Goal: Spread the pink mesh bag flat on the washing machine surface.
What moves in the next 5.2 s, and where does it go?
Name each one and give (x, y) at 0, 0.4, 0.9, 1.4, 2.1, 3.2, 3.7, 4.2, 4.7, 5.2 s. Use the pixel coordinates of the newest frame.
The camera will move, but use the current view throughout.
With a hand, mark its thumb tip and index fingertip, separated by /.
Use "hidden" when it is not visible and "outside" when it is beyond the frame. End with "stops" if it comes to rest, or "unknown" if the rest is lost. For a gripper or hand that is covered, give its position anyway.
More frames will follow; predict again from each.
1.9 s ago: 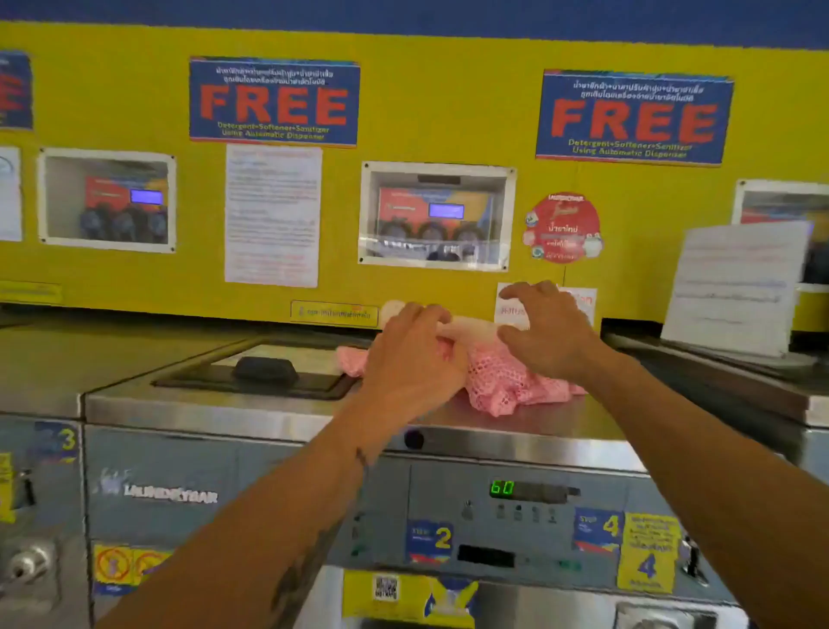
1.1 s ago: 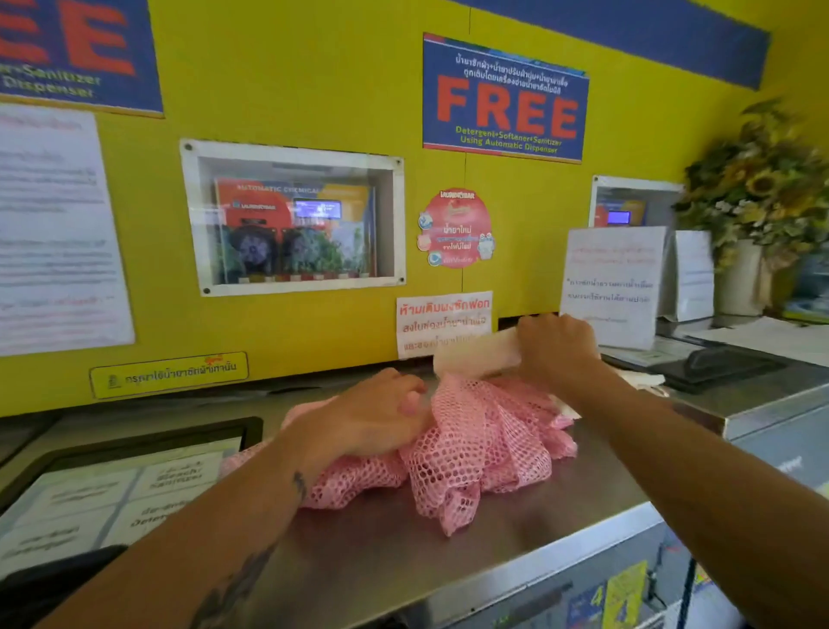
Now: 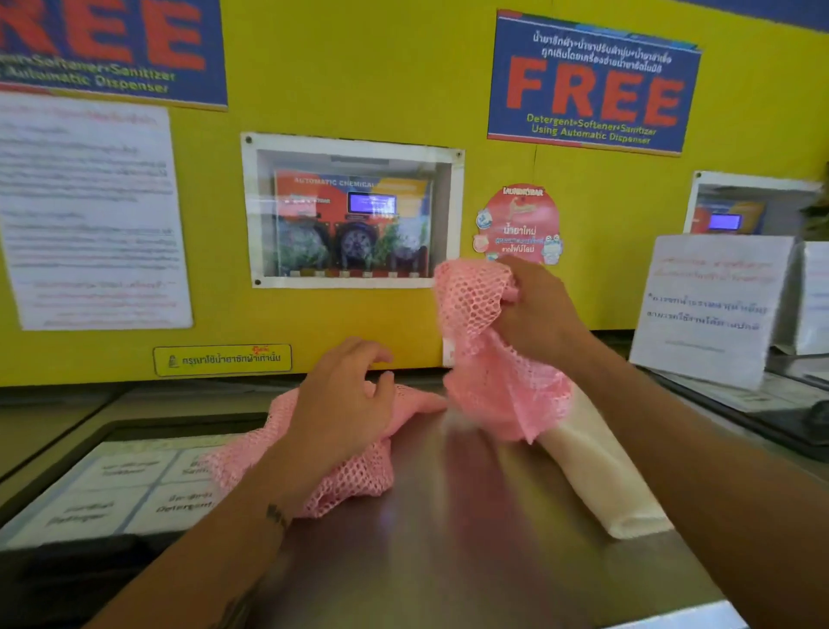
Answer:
pink mesh bag: (339, 460) (361, 455) (359, 442) (285, 410) (270, 406) (251, 415) (277, 464) (260, 447) (289, 472) (289, 429)
pink mesh bag: (499, 357) (552, 411) (595, 408) stops
left hand: (392, 377)/(395, 362) (399, 434)/(409, 392) (370, 455)/(370, 389) (251, 387)/(255, 341) (268, 432)/(270, 420) (290, 411)/(294, 393) (313, 412)/(325, 407) (288, 385)/(299, 379) (289, 455)/(304, 447) (281, 433)/(283, 401)
right hand: (493, 301)/(488, 283) (560, 415)/(564, 406) (434, 404)/(421, 344) (418, 391)/(412, 371) (411, 386)/(401, 392) (407, 378)/(392, 359) (385, 427)/(363, 427) (406, 375)/(386, 355) (361, 439)/(352, 421) (411, 371)/(409, 379)

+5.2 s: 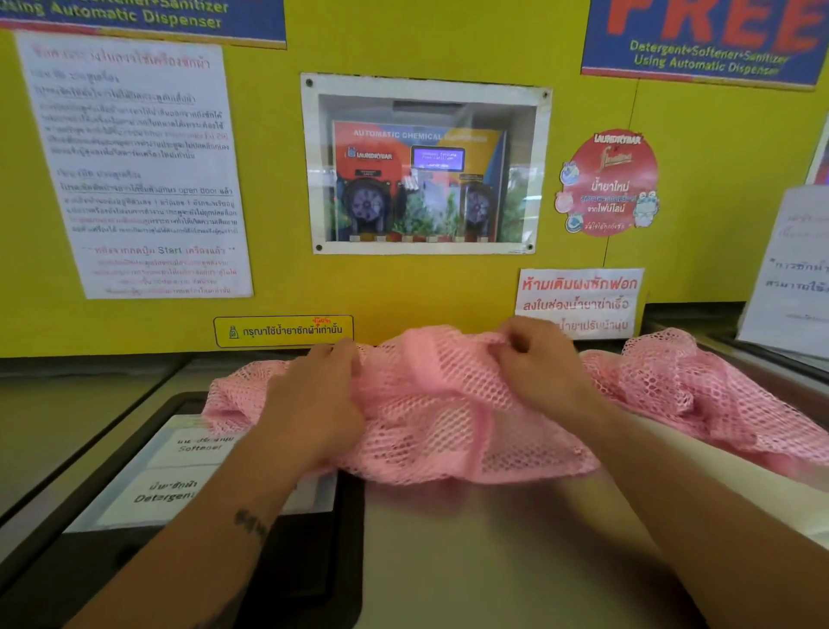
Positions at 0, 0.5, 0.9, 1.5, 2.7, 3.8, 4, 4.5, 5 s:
pink mesh bag: (414, 415) (436, 439) (439, 477) (409, 478) (415, 480) (415, 500) (418, 492) (400, 490) (415, 494)
left hand: (359, 410)/(358, 377) (278, 411)/(273, 399) (458, 427)/(448, 382) (400, 357)/(426, 356) (387, 383)/(407, 361) (418, 387)/(425, 362) (451, 432)/(438, 348) (376, 370)/(383, 329) (387, 412)/(363, 382)
right hand: (500, 346)/(498, 355) (561, 363)/(550, 351) (504, 379)/(474, 359) (471, 383)/(464, 382) (476, 394)/(462, 383) (506, 410)/(505, 413) (518, 354)/(506, 350) (472, 380)/(463, 369) (465, 416)/(457, 384)

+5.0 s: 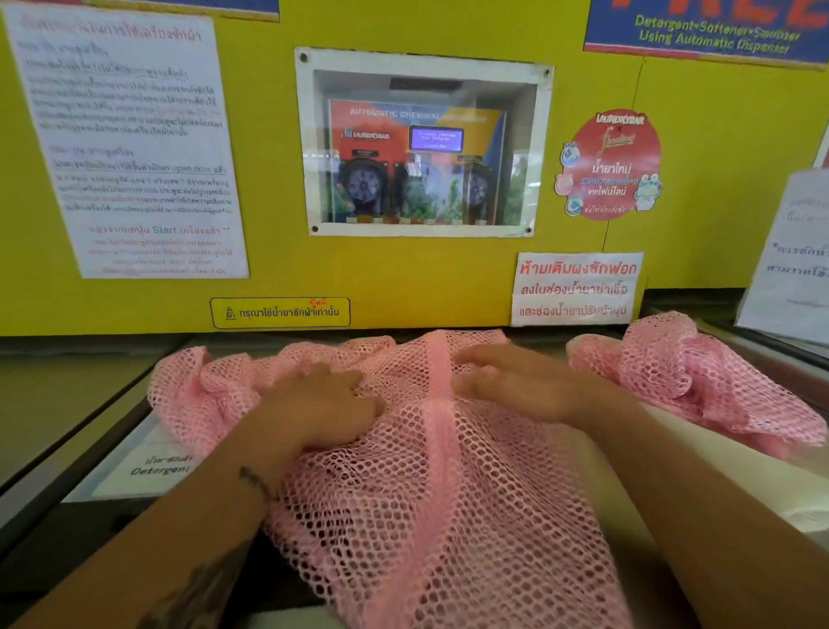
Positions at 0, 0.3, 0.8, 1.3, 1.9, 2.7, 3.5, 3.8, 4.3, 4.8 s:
pink mesh bag: (408, 473) (403, 446) (417, 481) (365, 485) (322, 474) (298, 475) (297, 472) (296, 486) (319, 460) (264, 546)
left hand: (381, 393)/(358, 364) (361, 395)/(319, 371) (179, 438)/(170, 407) outside (157, 436)/(182, 392) (188, 431)/(192, 409) (152, 416)/(86, 411) (141, 426)/(110, 377) (106, 477)/(86, 458) (22, 439)/(44, 416)
right hand: (458, 397)/(452, 366) (498, 396)/(476, 344) (387, 425)/(365, 373) (323, 369)/(309, 366) (284, 329)/(276, 330) (222, 391)/(224, 404) (273, 365)/(274, 359) (300, 435)/(309, 389) outside/(101, 504) outside

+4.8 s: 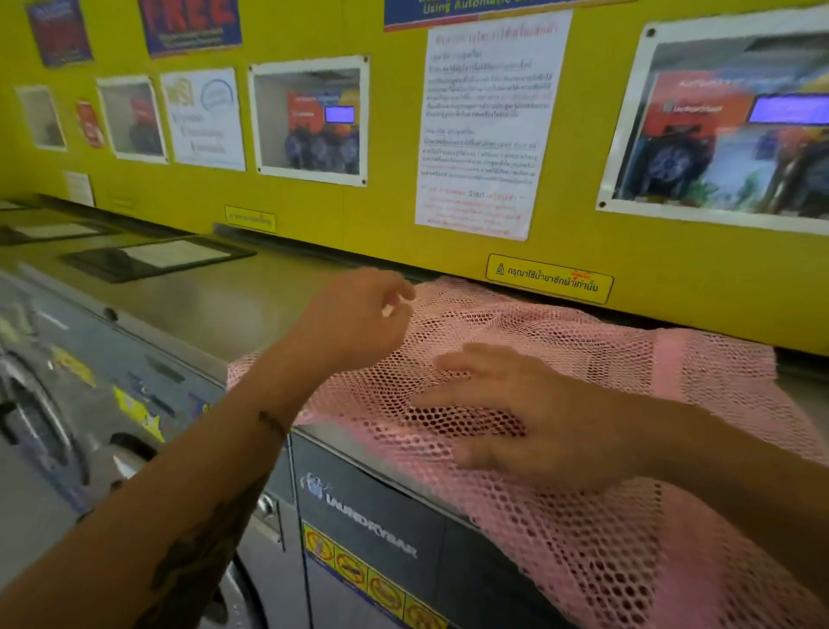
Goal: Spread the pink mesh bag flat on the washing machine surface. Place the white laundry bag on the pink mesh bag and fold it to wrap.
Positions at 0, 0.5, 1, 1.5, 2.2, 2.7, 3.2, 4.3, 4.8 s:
pink mesh bag: (544, 428) (555, 449) (573, 444) (571, 439) (625, 428) (680, 412) (668, 422) (482, 426) (482, 426)
left hand: (416, 306)/(421, 298) (515, 348)/(479, 342) (490, 328)/(465, 312) (511, 320)/(495, 313) (607, 334)/(571, 334) (659, 334)/(655, 318) (681, 372)/(646, 341) outside (616, 233)/(626, 250)
right hand: (453, 437)/(415, 386) (700, 460)/(690, 410) (697, 402)/(702, 380) (717, 388)/(729, 363) (718, 419)/(733, 386) (791, 360)/(780, 350) (761, 389)/(757, 371) outside outside

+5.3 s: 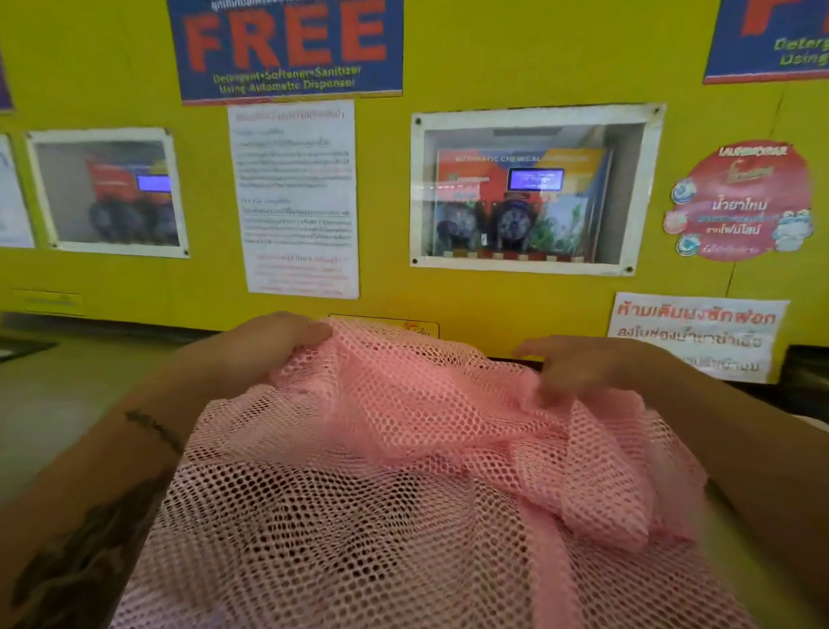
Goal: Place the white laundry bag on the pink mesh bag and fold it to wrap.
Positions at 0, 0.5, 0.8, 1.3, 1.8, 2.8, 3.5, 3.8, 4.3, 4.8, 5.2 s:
pink mesh bag: (479, 421) (384, 395) (326, 456) (297, 450) (287, 443) (391, 416) (361, 416) (381, 436) (365, 424) (417, 439) (391, 494)
left hand: (324, 334)/(326, 360) (220, 334)/(239, 336) (283, 364)/(282, 347) (195, 364)/(209, 339) (221, 371)/(249, 343) (423, 448)/(437, 390) (483, 455)/(499, 451) (427, 373)/(455, 370) (542, 544)/(518, 502) (548, 506)/(532, 532) outside/(674, 517)
right hand: (543, 401)/(514, 373) (464, 271)/(461, 261) (370, 303)/(363, 299) (325, 353)/(318, 340) (335, 384)/(325, 364) (550, 339)/(557, 350) (584, 455)/(546, 398) (573, 366)/(545, 340) (616, 408)/(584, 393) (590, 445)/(574, 438) (600, 444)/(572, 434)

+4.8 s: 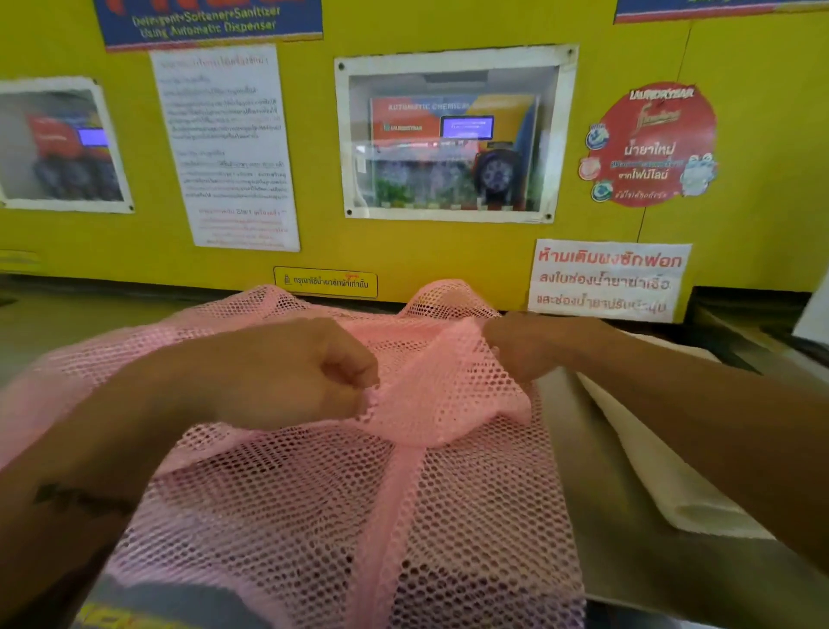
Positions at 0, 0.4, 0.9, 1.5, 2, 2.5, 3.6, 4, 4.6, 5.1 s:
pink mesh bag: (285, 357) (280, 409) (303, 400) (279, 420) (296, 429) (300, 423) (221, 408) (209, 419) (206, 429) (218, 430)
left hand: (380, 404)/(366, 425) (521, 511)/(495, 415) (492, 486)/(510, 453) (505, 409)/(506, 389) (468, 414)/(448, 371) (456, 398)/(438, 369) outside/(17, 369) outside outside outside
right hand: (481, 373)/(473, 369) (496, 373)/(475, 367) (522, 322)/(512, 317) (513, 332)/(517, 339) (503, 327)/(501, 321) (484, 328)/(487, 326) (107, 379)/(155, 348) (97, 382)/(152, 345) (105, 381)/(154, 345) (102, 372)/(147, 344)

